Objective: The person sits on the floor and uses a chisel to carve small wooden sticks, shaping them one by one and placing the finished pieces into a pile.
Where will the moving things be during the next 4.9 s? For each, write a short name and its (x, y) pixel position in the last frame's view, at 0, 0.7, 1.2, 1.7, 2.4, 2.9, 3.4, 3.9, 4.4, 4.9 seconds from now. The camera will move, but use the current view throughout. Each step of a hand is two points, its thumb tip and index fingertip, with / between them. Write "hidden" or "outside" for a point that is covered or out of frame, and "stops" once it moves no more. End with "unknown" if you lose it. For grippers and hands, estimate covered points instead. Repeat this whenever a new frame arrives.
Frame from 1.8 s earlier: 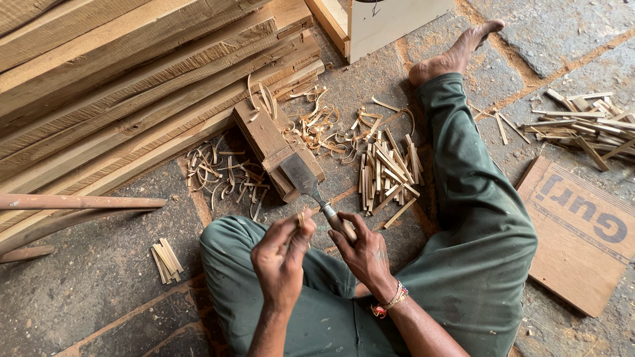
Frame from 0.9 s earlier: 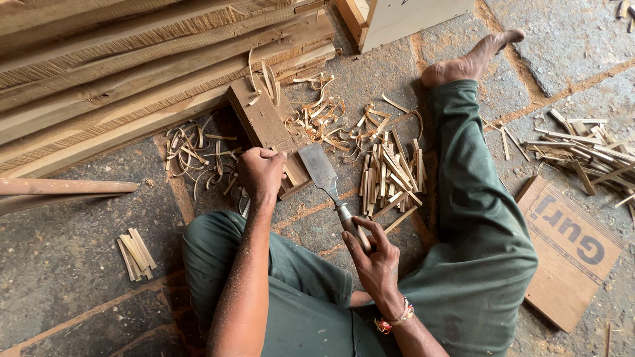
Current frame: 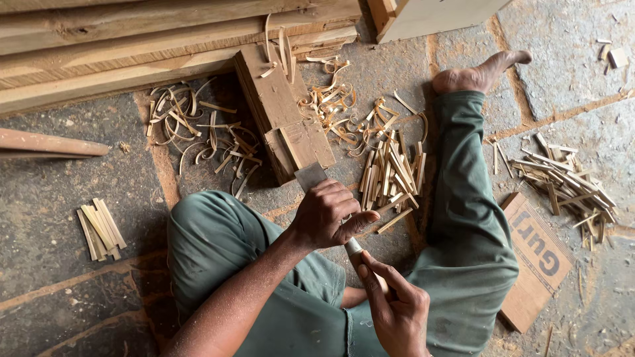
wide chisel with wooden handle: (346, 236) (341, 236) (329, 219) (320, 202) (330, 185) (328, 186) (327, 185) (328, 186) (347, 224) (347, 240)
thin wooden stick: (291, 149) (291, 149) (291, 149) (291, 149) (291, 149) (290, 144) (309, 160) (281, 151) (293, 155) (293, 155)
left hand: (374, 221)/(350, 219) (372, 219)/(366, 195) (359, 199)/(355, 173) (347, 181)/(349, 153) (275, 150)/(268, 150) (289, 160)/(283, 161) (305, 175)/(299, 170) (280, 141)/(280, 155) (365, 207)/(358, 195) (375, 212)/(364, 202)
right hand: (364, 272)/(365, 253) (361, 273)/(361, 269) (345, 254)/(345, 253) (333, 235)/(333, 234) (343, 218)/(342, 206) (337, 217)/(337, 210) (336, 216)/(335, 210) (336, 218)/(337, 212) (365, 263)/(365, 245) (366, 278)/(366, 262)

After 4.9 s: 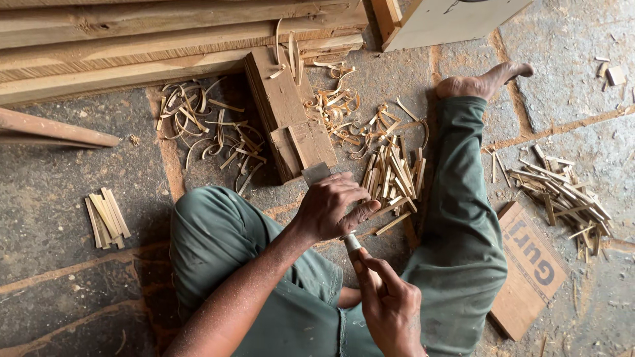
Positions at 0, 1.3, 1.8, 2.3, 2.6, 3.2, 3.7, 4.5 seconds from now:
wide chisel with wooden handle: (346, 232) (324, 181) (326, 184) (334, 181) stops
thin wooden stick: (297, 148) (297, 148) (297, 148) (297, 148) (297, 148) (299, 133) (284, 195) (59, 217)
left hand: (374, 206)/(364, 198) (350, 151)/(352, 115) outside outside (321, 168)/(315, 164) (301, 154)/(296, 156) (285, 202)/(277, 195) (65, 207)/(58, 207)
right hand: (362, 269)/(363, 254) (334, 212)/(335, 212) (337, 213)/(339, 208) (343, 211)/(345, 203) (347, 209)/(351, 204) (344, 208)/(345, 202) (338, 208)/(342, 199) (336, 207)/(348, 195)

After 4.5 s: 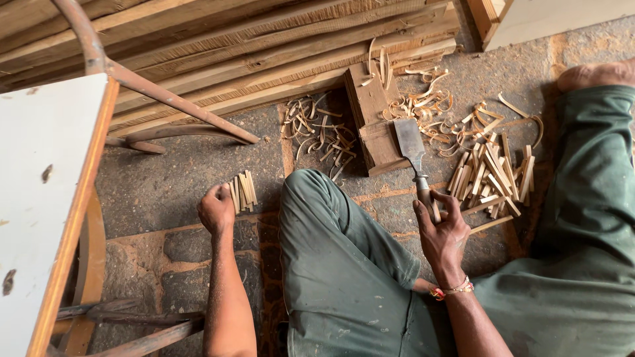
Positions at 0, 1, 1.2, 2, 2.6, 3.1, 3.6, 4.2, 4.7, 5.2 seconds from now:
wide chisel with wooden handle: (420, 176) (398, 193) (394, 195) (396, 194) (422, 196) (426, 193) (427, 194) (428, 196) (432, 192) (425, 230)
thin wooden stick: hidden hidden hidden (467, 185) (393, 181) (382, 145) stops
left hand: (226, 185)/(223, 185) (454, 170)/(448, 167) (444, 179)/(439, 183) (465, 197)/(460, 161) (389, 171)/(391, 153) (379, 150)/(384, 147) (385, 162)/(379, 148) (386, 166)/(383, 145) (390, 164)/(385, 137) (455, 226)/(429, 218)
right hand: (419, 204)/(435, 194) (400, 233)/(414, 222) (394, 234)/(409, 217) (393, 228)/(406, 220) (420, 228)/(434, 225) (421, 224)/(434, 219) (420, 224)/(434, 219) (420, 226)/(437, 220) (428, 222)/(444, 205) (438, 267)/(445, 244)

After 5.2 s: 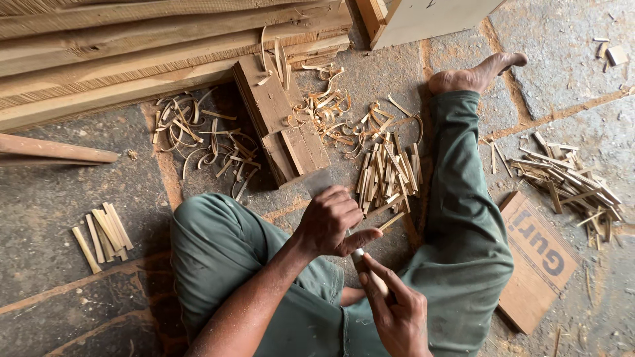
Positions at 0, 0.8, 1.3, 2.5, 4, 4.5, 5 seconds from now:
wide chisel with wooden handle: (349, 242) (344, 239) (344, 239) (336, 233) (353, 240) (347, 238) (347, 238)
left hand: (378, 237)/(349, 227) (371, 227)/(342, 226) (371, 225)/(341, 225) (360, 216)/(359, 190) (374, 229)/(355, 220) (366, 223)/(344, 220) (366, 222)/(343, 219)
right hand: (365, 276)/(368, 252) (360, 275)/(361, 253) (360, 275)/(360, 253) (351, 272)/(351, 256) (372, 282)/(376, 261) (365, 279)/(368, 257) (364, 277)/(367, 257)

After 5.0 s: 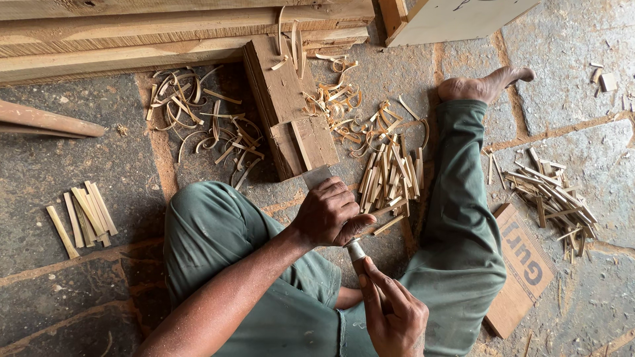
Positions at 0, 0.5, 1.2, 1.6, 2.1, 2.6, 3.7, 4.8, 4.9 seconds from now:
wide chisel with wooden handle: (350, 238) (347, 237) (333, 198) (324, 182) (344, 188) (345, 189) (333, 186) (348, 239) (348, 240)
thin wooden stick: (301, 146) (301, 146) (301, 146) (301, 146) (301, 146) (291, 135) hidden (301, 145) (301, 145)
left hand: (374, 224)/(347, 218) (370, 222)/(362, 201) (356, 176)/(358, 146) (345, 159)/(354, 125) (294, 142)/(292, 144) (294, 144)/(289, 148) (299, 108)/(295, 115) (380, 231)/(347, 224) (380, 230)/(348, 225)
right hand: (365, 279)/(369, 258) (361, 279)/(363, 263) (344, 231)/(346, 220) (333, 216)/(333, 207) (354, 220)/(357, 210) (353, 219)/(354, 211) (339, 216)/(342, 203) (361, 279)/(367, 259) (361, 278)/(366, 260)

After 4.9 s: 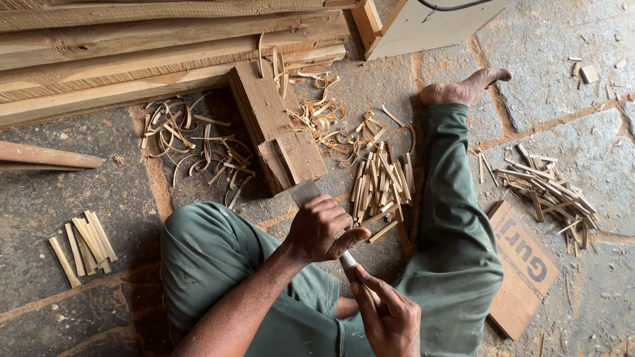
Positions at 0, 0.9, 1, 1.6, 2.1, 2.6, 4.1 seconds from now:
wide chisel with wooden handle: (339, 249) (340, 249) (340, 249) (341, 251) (340, 249) (333, 242) (339, 210)
left hand: (368, 236)/(339, 234) (367, 235)/(340, 236) (367, 235)/(340, 236) (368, 236)/(340, 237) (366, 233)/(340, 233) (359, 220)/(356, 190) (291, 161)/(283, 164)
right hand: (356, 287)/(359, 268) (357, 287)/(359, 269) (357, 288)/(359, 269) (357, 289)/(360, 270) (358, 288)/(359, 270) (346, 278)/(347, 269) (348, 244)/(352, 233)

